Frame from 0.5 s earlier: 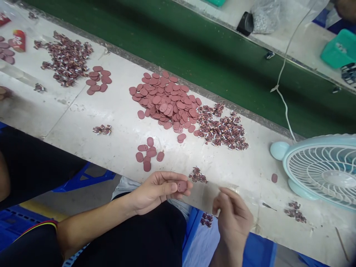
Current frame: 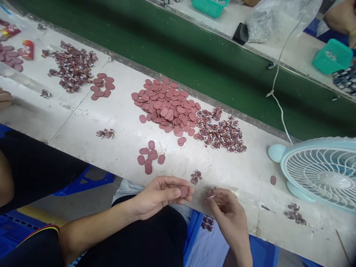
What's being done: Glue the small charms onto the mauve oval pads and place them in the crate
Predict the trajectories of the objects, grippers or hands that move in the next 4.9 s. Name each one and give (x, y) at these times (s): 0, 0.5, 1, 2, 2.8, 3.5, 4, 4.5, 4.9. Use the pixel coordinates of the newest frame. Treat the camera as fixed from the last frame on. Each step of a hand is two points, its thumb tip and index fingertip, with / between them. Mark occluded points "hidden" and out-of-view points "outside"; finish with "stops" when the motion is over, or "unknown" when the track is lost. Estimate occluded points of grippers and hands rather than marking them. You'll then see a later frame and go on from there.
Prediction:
clear glue bottle with needle tip: (248, 200) (248, 200) (248, 200) (248, 200) (248, 200) (248, 200) (248, 200) (248, 200) (254, 240)
mauve oval pad: (184, 191) (191, 207) (196, 209) (199, 209) (249, 254) (215, 229) (219, 230) hidden hidden
small metallic charm: (211, 194) (207, 217) (202, 210) (205, 210) (255, 260) (215, 229) (220, 230) hidden hidden
mauve oval pad: (161, 159) (161, 159) (161, 159) (161, 159) hidden hidden (163, 170) (192, 205) (197, 206)
left hand: (183, 192)/(189, 185) (189, 216)/(196, 199) (194, 217)/(193, 206) (200, 217)/(197, 214) (163, 166)/(170, 162) unknown
right hand: (209, 195)/(211, 192) (201, 220)/(202, 212) (197, 215)/(198, 209) (202, 217)/(201, 211) (255, 261)/(256, 260) (214, 227)/(217, 226) (223, 227)/(224, 229) (264, 205)/(245, 189) (240, 228)/(240, 217)

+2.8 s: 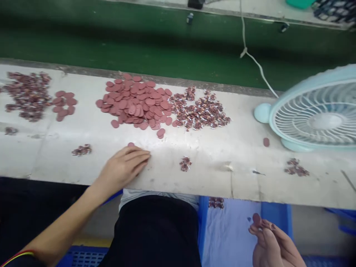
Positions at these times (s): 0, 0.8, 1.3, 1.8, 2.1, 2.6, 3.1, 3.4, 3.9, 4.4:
clear glue bottle with needle tip: (238, 168) (238, 168) (238, 168) (238, 168) (239, 209) (228, 216) (230, 219) (226, 221) (251, 180) (238, 170)
mauve oval pad: (256, 220) (227, 205) (230, 205) hidden hidden hidden hidden hidden hidden hidden
small metallic charm: (264, 224) (227, 205) (231, 205) hidden hidden hidden hidden hidden hidden hidden
mauve oval pad: hidden hidden (145, 169) (178, 193) (182, 192) (181, 195) (181, 195) (180, 194) (175, 190) (157, 178)
right hand: (263, 224)/(265, 223) (226, 203)/(228, 202) (233, 202)/(234, 203) (255, 170)/(231, 160) (221, 202)/(222, 190) (207, 207)/(215, 196) (186, 212)/(190, 186) (212, 213)/(213, 196) (256, 173)/(229, 170) (186, 174)/(186, 168)

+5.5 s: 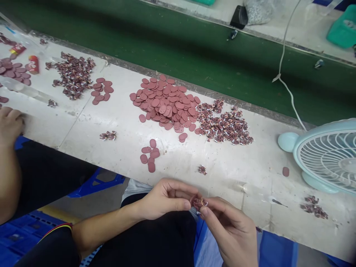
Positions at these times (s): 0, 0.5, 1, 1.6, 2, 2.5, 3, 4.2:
mauve oval pad: (195, 201) (197, 201) (197, 198) (197, 198) (200, 198) (261, 249) (233, 230) hidden
small metallic charm: (202, 203) (204, 200) (203, 197) (203, 198) (206, 198) (266, 253) (234, 231) hidden
mauve oval pad: (155, 154) (155, 154) (155, 154) (155, 154) (155, 154) (157, 154) (159, 159) (185, 189)
left hand: (194, 209)/(200, 193) (196, 207)/(192, 206) (197, 202)/(193, 205) (197, 202)/(193, 205) (199, 205)/(197, 204) (156, 158)/(157, 155) (163, 160)/(166, 152) (181, 189)/(187, 183)
right hand: (201, 209)/(201, 202) (201, 206)/(201, 201) (201, 202)/(200, 199) (201, 205)/(200, 199) (202, 204)/(203, 198) (267, 255)/(270, 255) (233, 226)/(235, 226) (282, 224)/(249, 198)

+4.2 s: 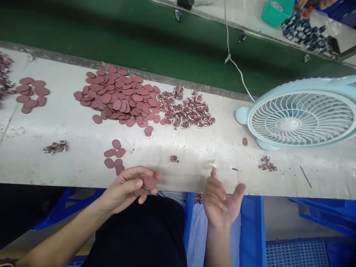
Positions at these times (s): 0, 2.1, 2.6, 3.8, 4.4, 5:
clear glue bottle with needle tip: (221, 165) hidden (212, 163) stops
mauve oval pad: (149, 182) (147, 189) (133, 177) (140, 189) (144, 188) (195, 192)
small metallic charm: (174, 159) (174, 159) (174, 159) (165, 187) (168, 184) (207, 192)
left hand: (144, 182)/(151, 175) (158, 191)/(169, 182) (144, 178)/(151, 171) (152, 198)/(154, 183) (154, 193)/(152, 194) (129, 169)/(132, 162)

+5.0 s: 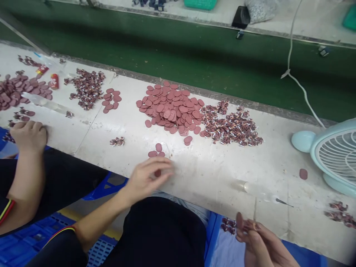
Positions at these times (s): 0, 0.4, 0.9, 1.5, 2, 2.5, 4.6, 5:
clear glue bottle with needle tip: (256, 191) (256, 191) (256, 191) (256, 191) (256, 191) (256, 191) hidden (271, 239)
mauve oval pad: (240, 222) (262, 259) (238, 238) (243, 241) hidden hidden hidden hidden
small metallic charm: (250, 225) (269, 262) (240, 239) (246, 242) hidden hidden hidden hidden
mauve oval pad: (161, 155) (161, 155) (161, 155) (162, 157) (160, 157) (167, 172) (207, 206) (206, 205)
left hand: (171, 174)/(174, 168) (163, 160)/(162, 158) (162, 160)/(162, 158) (162, 159)/(159, 154) (161, 161)/(161, 158) (177, 176)/(172, 173) (204, 207)/(213, 200) (204, 206)/(213, 199)
right hand: (247, 228)/(253, 225) (265, 260)/(264, 261) (237, 238)/(240, 238) (242, 239)/(245, 241) unknown

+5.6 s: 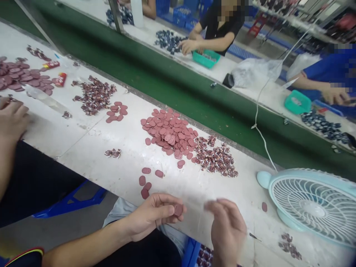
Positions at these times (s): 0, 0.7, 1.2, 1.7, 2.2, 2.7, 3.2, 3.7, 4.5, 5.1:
clear glue bottle with needle tip: (238, 240) (236, 225) stops
mauve oval pad: (178, 210) (171, 203) (172, 205) (183, 221) (193, 230) (195, 230) (196, 229) outside outside outside
small metallic charm: hidden hidden (217, 185) (202, 232) (200, 232) (200, 230) (201, 229) outside outside outside
handful of small metallic charms: (207, 159) (200, 189) (194, 202) stops
mauve oval pad: (159, 174) (159, 174) (159, 174) (159, 174) (159, 174) (159, 174) (159, 174) (160, 173) (156, 174) (152, 174)
left hand: (177, 208)/(182, 205) (171, 201)/(176, 198) (171, 203)/(176, 200) (182, 224)/(188, 212) (188, 241)/(187, 228) (190, 238)/(189, 236) (193, 239)/(192, 239) (160, 182)/(165, 179) unknown
right hand: (217, 201)/(214, 198) (189, 199)/(191, 187) (219, 191)/(214, 181) (200, 242)/(201, 235) (194, 239)/(194, 231) (194, 237)/(194, 232) (194, 237)/(196, 233) outside outside outside

